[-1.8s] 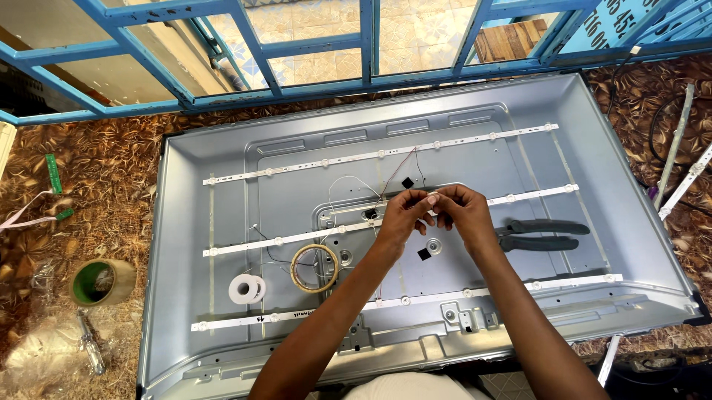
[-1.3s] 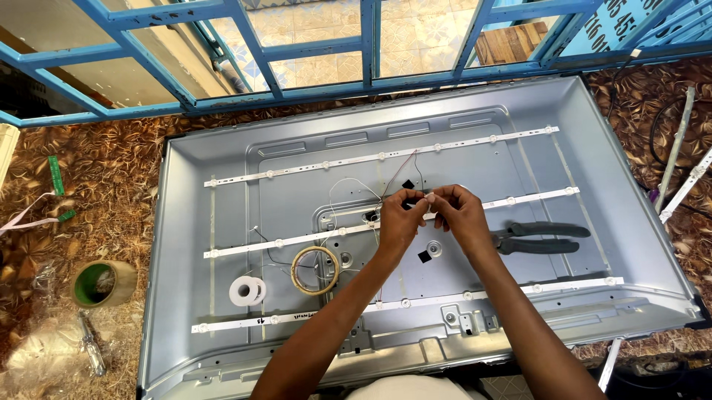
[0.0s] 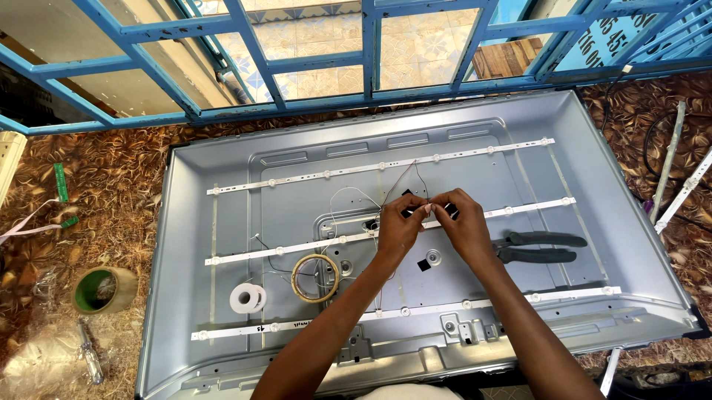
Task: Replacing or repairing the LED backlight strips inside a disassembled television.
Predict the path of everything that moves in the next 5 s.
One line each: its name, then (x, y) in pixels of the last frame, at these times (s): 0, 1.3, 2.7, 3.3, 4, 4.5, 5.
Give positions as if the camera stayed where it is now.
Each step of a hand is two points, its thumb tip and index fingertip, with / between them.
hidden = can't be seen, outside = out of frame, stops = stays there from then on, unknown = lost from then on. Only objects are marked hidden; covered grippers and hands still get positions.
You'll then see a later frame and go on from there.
small white wire connector: (428, 208) (430, 206) (434, 208) (434, 208) (433, 214) (446, 215) (486, 252)
left hand: (428, 207)/(429, 205) (417, 199)/(421, 199) (426, 205)/(428, 202) (425, 207)/(428, 206) (429, 207)/(429, 209) (428, 209)/(431, 212) (396, 221)/(403, 217)
right hand: (433, 206)/(431, 201) (430, 207)/(434, 207) (433, 213)/(436, 208) (433, 214)/(437, 208) (434, 219)/(434, 214) (444, 223)/(447, 214) (493, 252)/(491, 249)

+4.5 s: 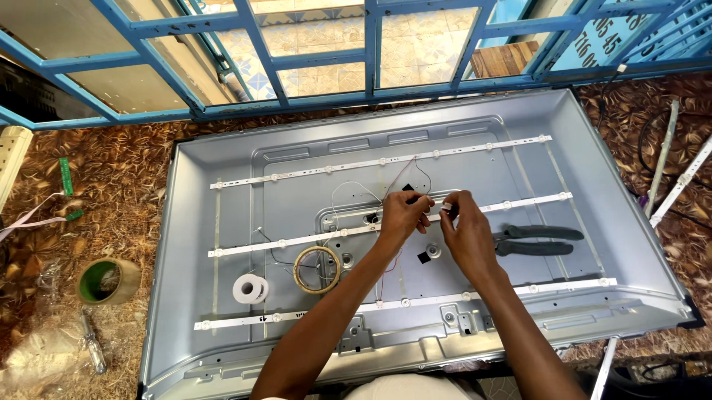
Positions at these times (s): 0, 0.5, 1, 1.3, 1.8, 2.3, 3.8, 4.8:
beige masking tape roll: (317, 269) (317, 269) (321, 275) (325, 263) (220, 253) (235, 263) stops
small white wire connector: (446, 207) (485, 242) (499, 277) (479, 274) (473, 276) (447, 282) (375, 284) (385, 280)
thin white wire: (350, 182) (349, 188) (349, 188) (349, 188) (349, 188) (349, 188) (359, 222) (367, 228)
left hand: (428, 201)/(431, 205) (397, 212)/(404, 209) (312, 266)/(317, 249) (300, 259)/(306, 249) (198, 264)/(194, 252) (298, 250)/(296, 250) (366, 261)/(367, 261) (385, 280)/(384, 273)
right hand: (444, 214)/(447, 205) (492, 241)/(490, 239) (505, 278)/(500, 276) (484, 276)/(480, 271) (479, 278)/(476, 272) (453, 284)/(449, 281) (382, 286)/(376, 280) (383, 279)/(386, 285)

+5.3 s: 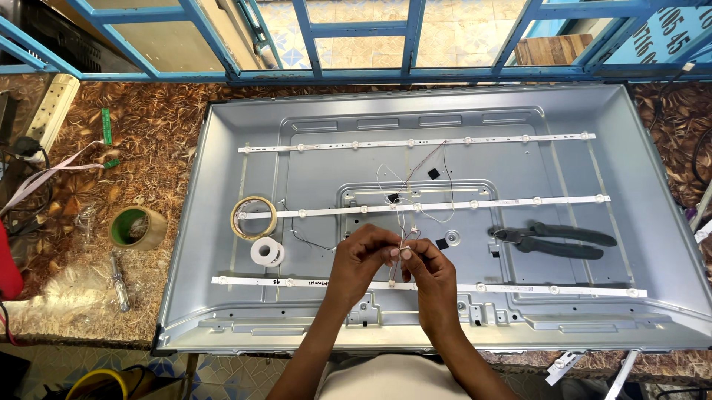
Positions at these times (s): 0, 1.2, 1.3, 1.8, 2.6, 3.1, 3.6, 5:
thin white wire: (390, 200) (380, 206) (378, 207) (380, 205) (379, 208) (378, 208) (383, 204) (391, 204)
left hand: (398, 249)/(396, 244) (390, 253)/(392, 252) (392, 251)/(393, 252) (394, 250)/(395, 254) (391, 258)/(406, 244) (386, 261)/(405, 244) (402, 242)/(401, 236) (400, 248)/(402, 243)
right hand: (405, 251)/(401, 249) (410, 244)/(412, 227) (407, 243)/(407, 235) (413, 239)/(415, 236) (409, 244)/(404, 241) (410, 242)/(409, 242) stops

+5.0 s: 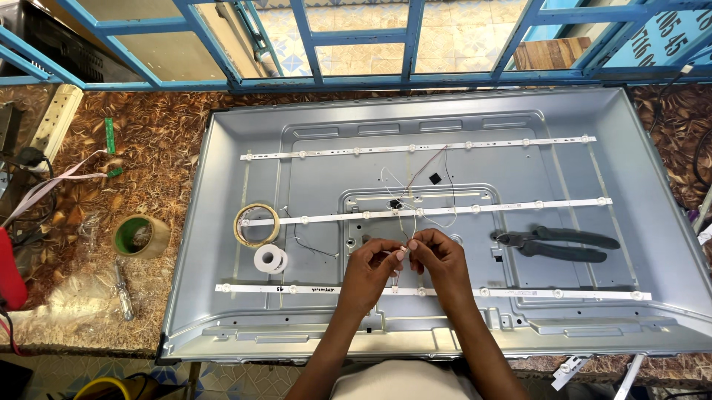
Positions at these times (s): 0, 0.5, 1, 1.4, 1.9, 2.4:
right hand: (410, 242)/(408, 246) (414, 241)/(412, 243) (409, 252)/(405, 247) (411, 251)/(407, 251) (412, 252)/(410, 251) (405, 247)/(408, 268)

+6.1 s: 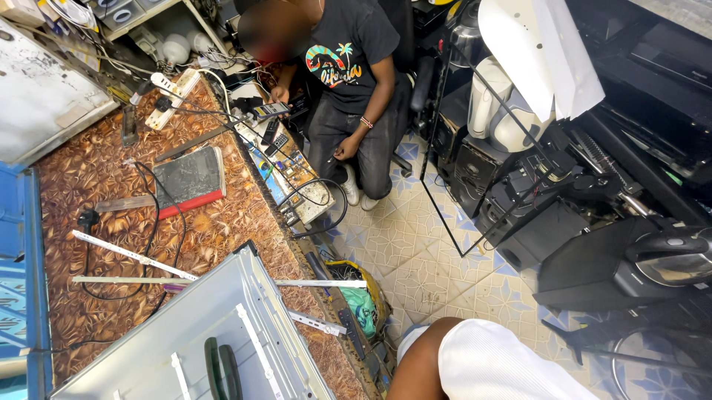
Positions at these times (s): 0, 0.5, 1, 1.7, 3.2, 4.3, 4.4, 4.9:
dark-handled cutting pliers: (222, 370) (222, 370) (222, 370) (222, 370) (222, 370) outside outside outside

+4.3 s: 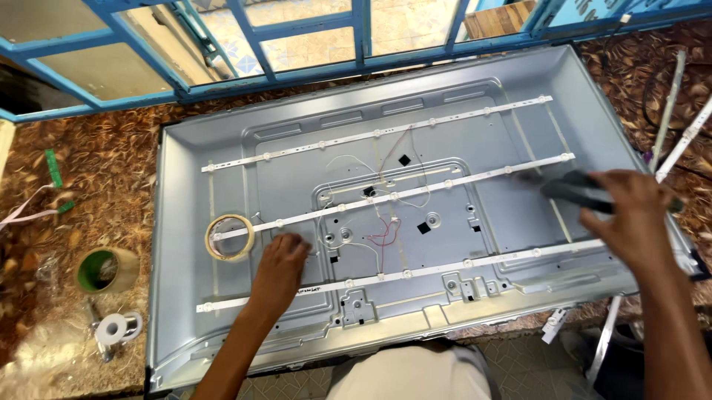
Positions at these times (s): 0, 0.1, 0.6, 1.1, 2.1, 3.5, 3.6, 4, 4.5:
dark-handled cutting pliers: (590, 192) (646, 181) outside outside stops
short gray wire with connector: (287, 241) (282, 240) (254, 236) (211, 228) (306, 260) (423, 279) (431, 280) hidden hidden
left hand: (296, 261)/(308, 249) (297, 259)/(302, 257) (237, 233)/(232, 239) (224, 230)/(220, 232) (309, 270)/(310, 268) (418, 286)/(422, 291) (427, 290)/(428, 292) (409, 277)/(418, 275) (387, 268)/(391, 267)
right hand: (581, 215)/(587, 174) (636, 206)/(659, 170) outside (683, 233)/(703, 222) (428, 229)/(424, 224) (432, 263)/(435, 267) (447, 257)/(449, 260) (556, 246)/(550, 220) (704, 181)/outside

